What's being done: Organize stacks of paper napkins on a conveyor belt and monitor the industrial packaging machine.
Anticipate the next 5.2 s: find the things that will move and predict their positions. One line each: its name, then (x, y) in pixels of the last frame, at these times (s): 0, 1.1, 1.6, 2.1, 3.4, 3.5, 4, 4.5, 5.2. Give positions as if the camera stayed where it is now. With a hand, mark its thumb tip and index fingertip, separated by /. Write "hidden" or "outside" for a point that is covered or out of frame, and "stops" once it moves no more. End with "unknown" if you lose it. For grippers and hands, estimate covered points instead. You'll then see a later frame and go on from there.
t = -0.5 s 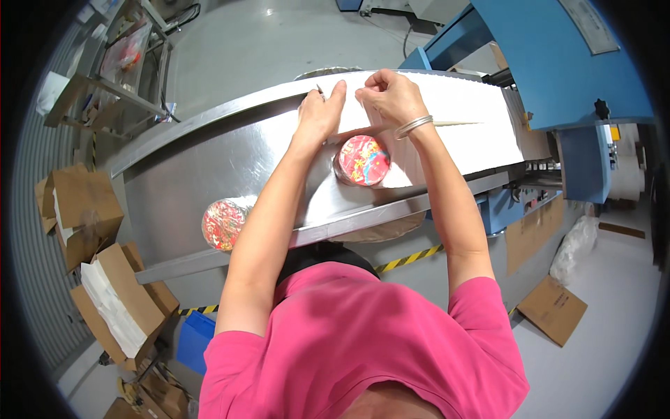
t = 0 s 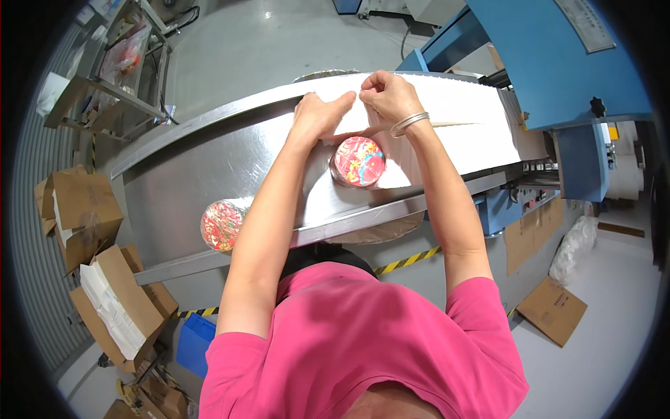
stack of white paper napkins: (349, 113) (225, 234) (327, 263) hidden hidden hidden hidden hidden hidden
left hand: (356, 98)/(329, 116) (183, 242)/(195, 194) (306, 257)/(304, 253) (342, 230)/(340, 225) (332, 90)/(323, 99) (344, 89)/(334, 95) (331, 76)/(327, 89) (346, 80)/(314, 95) (358, 96)/(310, 94)
right hand: (362, 93)/(368, 90) (373, 100)/(366, 93) (378, 114)/(365, 86) (370, 100)/(352, 76) (404, 92)/(406, 87) (388, 88)/(392, 82) (376, 87)/(384, 86) (371, 90)/(375, 87) (358, 87)/(368, 87)

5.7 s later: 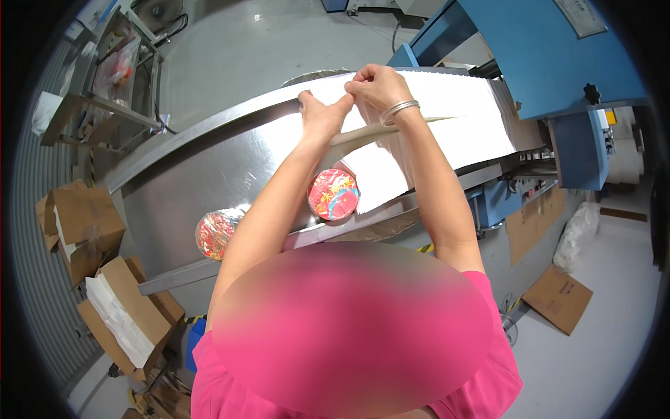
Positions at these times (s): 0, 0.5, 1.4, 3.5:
stack of white paper napkins: (349, 116) (337, 115) (224, 142) (322, 256)
left hand: (353, 97)/(301, 95) (328, 103)/(301, 103) (190, 156)/(209, 122) (307, 259)/(305, 250)
right hand: (351, 88)/(357, 85) (352, 87)/(352, 82) (353, 102)/(348, 88) (366, 110)/(354, 87)

